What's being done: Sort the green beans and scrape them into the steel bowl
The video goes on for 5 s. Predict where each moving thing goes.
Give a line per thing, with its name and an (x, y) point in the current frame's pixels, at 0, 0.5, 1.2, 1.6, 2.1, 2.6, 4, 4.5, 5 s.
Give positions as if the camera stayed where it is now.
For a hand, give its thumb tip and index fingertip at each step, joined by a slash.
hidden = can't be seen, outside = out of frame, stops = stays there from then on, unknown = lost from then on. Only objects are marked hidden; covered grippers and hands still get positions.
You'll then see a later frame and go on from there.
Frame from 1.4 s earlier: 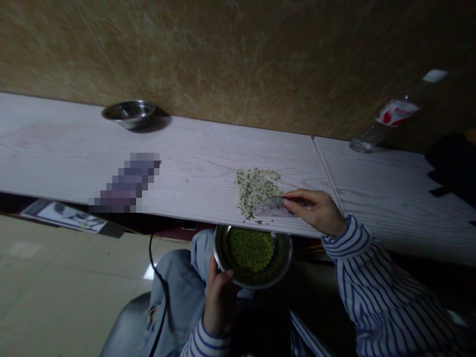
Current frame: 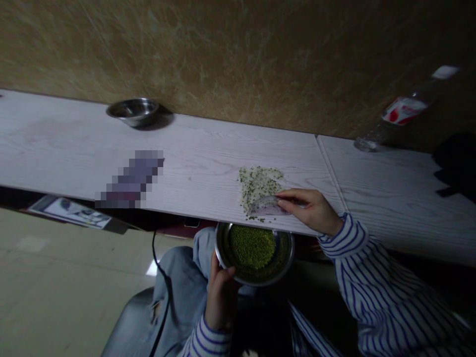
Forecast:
clear plastic protractor: (267, 205) (260, 208) (262, 218) (277, 211) (242, 207) (256, 199) (272, 182) (266, 191) (263, 201)
right hand: (277, 203)/(271, 198) (270, 205)/(264, 200) (270, 216)/(262, 212) (290, 209)/(286, 204) (254, 210)/(251, 205) (265, 204)/(263, 201) (285, 186)/(280, 181) (278, 195)/(272, 191) (277, 204)/(271, 201)

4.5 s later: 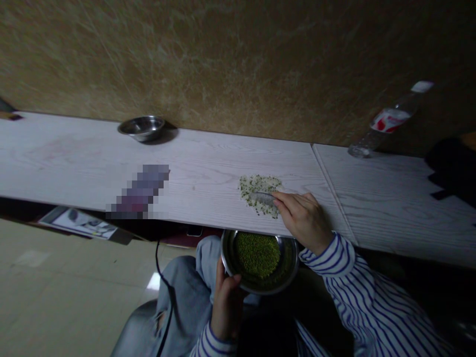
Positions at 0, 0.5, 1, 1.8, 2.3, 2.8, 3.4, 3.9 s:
clear plastic protractor: (265, 198) (263, 207) (263, 215) stops
right hand: (276, 202)/(270, 198) (276, 210)/(270, 207) (277, 216)/(272, 214) (278, 220)/(274, 218) (280, 219)/(276, 217) (285, 218)/(280, 215) (283, 215)/(278, 212) (282, 217)/(275, 214)

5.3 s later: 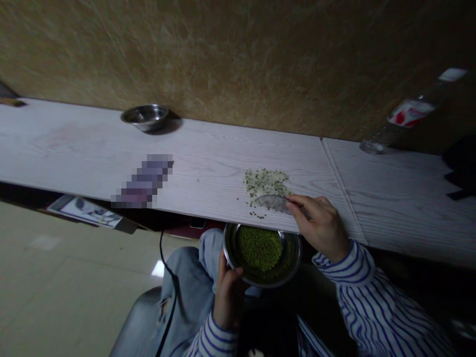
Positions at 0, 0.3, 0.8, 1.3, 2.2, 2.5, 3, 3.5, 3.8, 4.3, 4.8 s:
clear plastic protractor: (274, 202) (268, 202) (268, 203) (267, 206) (265, 202) (267, 198) (250, 191) (239, 194) (244, 203) (267, 201) (267, 207)
left hand: (240, 265)/(232, 240) (240, 265)/(232, 241) (240, 265)/(230, 239) (240, 266)/(231, 239) (241, 264)/(231, 239) (240, 266)/(228, 239) (236, 266)/(225, 239) stops
right hand: (289, 205)/(286, 201) (283, 204)/(280, 201) (282, 204)/(279, 200) (282, 207)/(277, 204) (281, 204)/(276, 201) (283, 199)/(277, 195) (261, 190)/(256, 189) (249, 193)/(245, 191) (256, 200)/(251, 199) (279, 205)/(276, 201) (282, 208)/(278, 205)

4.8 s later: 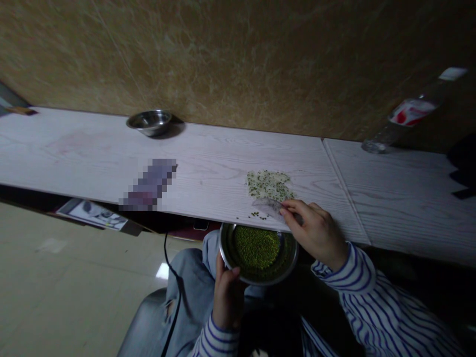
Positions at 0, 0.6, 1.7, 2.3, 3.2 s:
steel bowl of green beans: (259, 253) (255, 252) (261, 262) (263, 249) (270, 256)
clear plastic protractor: (269, 208) (250, 210) (304, 200) (313, 190) (302, 214)
left hand: (237, 265)/(225, 238) (233, 266)/(224, 240) (235, 275)/(226, 246) (241, 257)/(234, 235) (248, 263)/(240, 236)
right hand: (284, 209)/(279, 206) (264, 210)/(259, 205) (315, 203)/(313, 196) (327, 193)/(328, 189) (313, 210)/(311, 207)

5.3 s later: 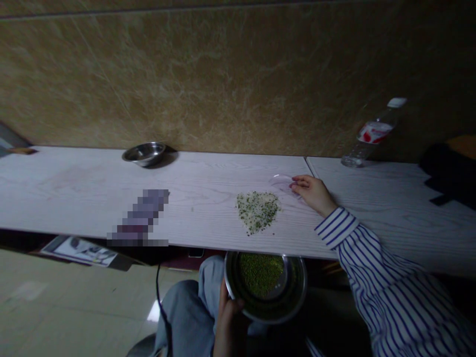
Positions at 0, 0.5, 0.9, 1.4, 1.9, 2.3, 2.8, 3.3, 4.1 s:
clear plastic protractor: (283, 184) (276, 191) (278, 194) (280, 201) (282, 209) (281, 217) (298, 211) (290, 218) (295, 232)
right hand: (289, 187)/(289, 181) (282, 190)/(280, 184) (284, 193)/(284, 188) (287, 204)/(286, 198) (288, 213)/(287, 206) (290, 219)/(288, 212) (304, 214)/(303, 207) (297, 222)/(297, 215) (306, 234)/(304, 226)

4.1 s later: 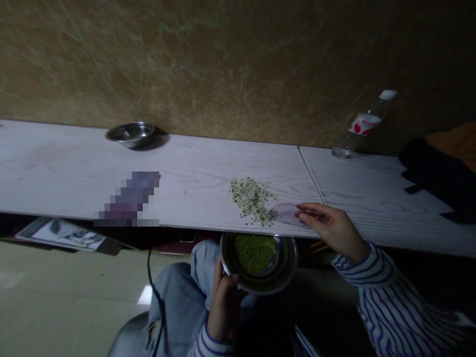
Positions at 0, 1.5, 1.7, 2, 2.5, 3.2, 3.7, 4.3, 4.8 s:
clear plastic protractor: (286, 214) (281, 202) (283, 204) (279, 209) (281, 212) (280, 213) (281, 213) (286, 217) (286, 207)
right hand: (296, 215)/(295, 208) (289, 203)/(286, 197) (293, 204)/(290, 198) (291, 210)/(286, 204) (293, 213)/(288, 207) (291, 214)/(287, 207) (293, 213)/(288, 207) (295, 217)/(292, 212) (294, 207)/(292, 202)

